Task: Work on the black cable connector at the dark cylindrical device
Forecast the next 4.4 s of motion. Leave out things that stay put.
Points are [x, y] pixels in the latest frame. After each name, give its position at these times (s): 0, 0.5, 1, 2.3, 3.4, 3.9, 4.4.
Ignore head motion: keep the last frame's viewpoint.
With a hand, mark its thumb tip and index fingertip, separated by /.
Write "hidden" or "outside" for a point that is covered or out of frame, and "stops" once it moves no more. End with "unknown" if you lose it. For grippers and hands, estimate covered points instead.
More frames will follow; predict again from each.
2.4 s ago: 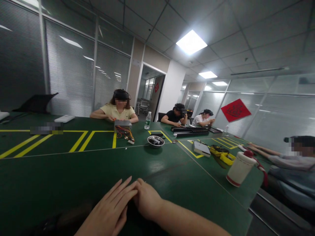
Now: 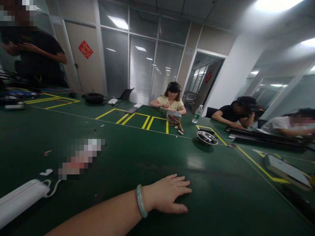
dark cylindrical electric screwdriver with black cable: hidden hidden [193, 190] [147, 167] [149, 167] stops
left hand: [189, 214]/[195, 191] [188, 214]/[193, 191] [193, 203]/[199, 181] [178, 179]/[182, 173] [178, 176]/[182, 171] [182, 176]/[181, 175] [180, 177]/[181, 174]

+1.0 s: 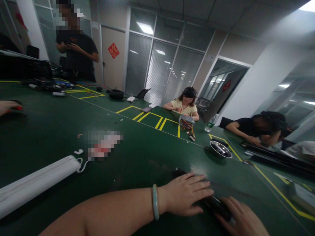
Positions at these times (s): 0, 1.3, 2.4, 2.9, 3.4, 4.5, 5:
dark cylindrical electric screwdriver with black cable: [207, 199] [160, 165] [162, 166] [165, 167] stops
left hand: [206, 212]/[214, 191] [189, 184]/[194, 179] [190, 182]/[194, 178] [194, 182]/[192, 181] [191, 182]/[192, 181] stops

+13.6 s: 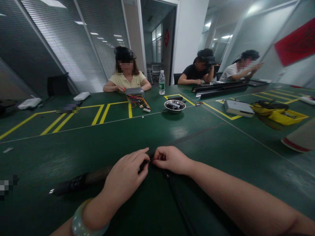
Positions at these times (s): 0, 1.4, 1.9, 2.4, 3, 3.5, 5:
dark cylindrical electric screwdriver with black cable: [98, 176] [105, 174] [106, 174] [105, 173] [101, 175] [98, 177] [101, 176]
right hand: [155, 164]/[156, 162] [154, 163]/[155, 165] [152, 164]/[155, 165] [153, 163]/[155, 165] [153, 164]/[154, 164] [154, 164]/[156, 163] outside

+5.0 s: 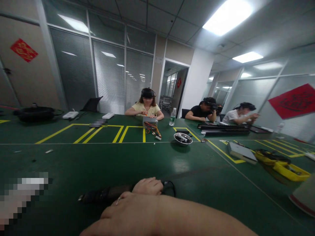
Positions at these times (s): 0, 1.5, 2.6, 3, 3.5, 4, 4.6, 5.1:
right hand: outside/[86, 235] [168, 199]/[167, 194] [166, 193]/[163, 191] stops

